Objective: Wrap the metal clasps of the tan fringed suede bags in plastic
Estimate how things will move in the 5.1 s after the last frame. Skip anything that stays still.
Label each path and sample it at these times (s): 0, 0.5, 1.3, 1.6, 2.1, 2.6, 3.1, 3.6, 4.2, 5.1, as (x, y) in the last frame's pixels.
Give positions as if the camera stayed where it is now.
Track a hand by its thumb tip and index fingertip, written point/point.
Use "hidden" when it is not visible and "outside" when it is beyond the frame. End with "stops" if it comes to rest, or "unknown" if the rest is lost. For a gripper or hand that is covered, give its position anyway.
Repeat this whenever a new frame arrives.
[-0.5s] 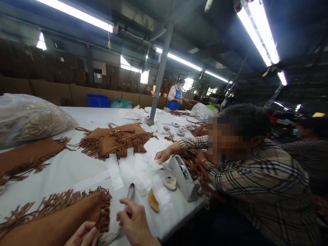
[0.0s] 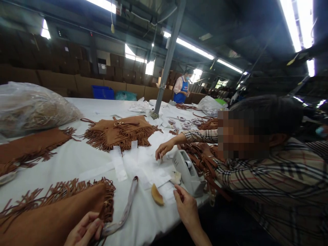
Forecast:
tan fringed suede bag with wrapped wrist strap: hidden (56, 219) (40, 231) outside outside outside outside outside (29, 244) (34, 239)
small translucent plastic strip: hidden (160, 176) (147, 178) (122, 190) (112, 194) (109, 198) (114, 195) (111, 195) (104, 203) (105, 201)
right hand: (175, 189)/(173, 184) (165, 175)/(164, 176) (151, 175)/(151, 175) (127, 183)/(127, 182) (117, 183)/(120, 184) (113, 187)/(116, 188) (118, 183)/(120, 186) (114, 185)/(115, 186) (102, 204)/(103, 204) (98, 206)/(98, 210)

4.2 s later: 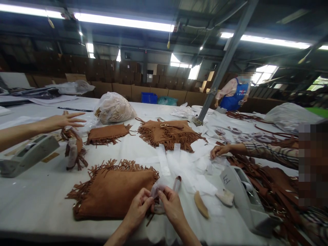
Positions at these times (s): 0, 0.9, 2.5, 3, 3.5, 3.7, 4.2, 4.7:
small translucent plastic strip: (157, 189) (156, 189) (161, 190) (159, 186) (158, 184) (158, 184) (164, 188) (161, 187)
left hand: (153, 196)/(151, 198) (148, 195)/(151, 199) (151, 194)/(153, 198) (153, 195)/(152, 197) (156, 199)/(158, 186) (155, 189)/(156, 191) (156, 190)/(157, 197) (161, 189)/(158, 199)
right hand: (157, 189)/(156, 190) (152, 189)/(152, 193) (157, 193)/(157, 191) (159, 192)/(159, 194) (158, 194)/(158, 195) (157, 195)/(158, 194) (158, 190)/(158, 192) (160, 186)/(160, 190)

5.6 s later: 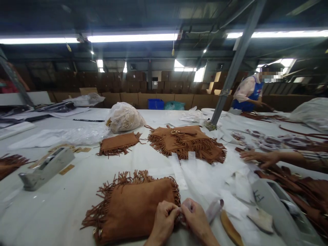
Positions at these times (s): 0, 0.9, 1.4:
small translucent plastic strip: (179, 210) (183, 211) (185, 215)
left hand: (179, 207)/(181, 218) (179, 217)/(180, 219) (178, 221)/(182, 226)

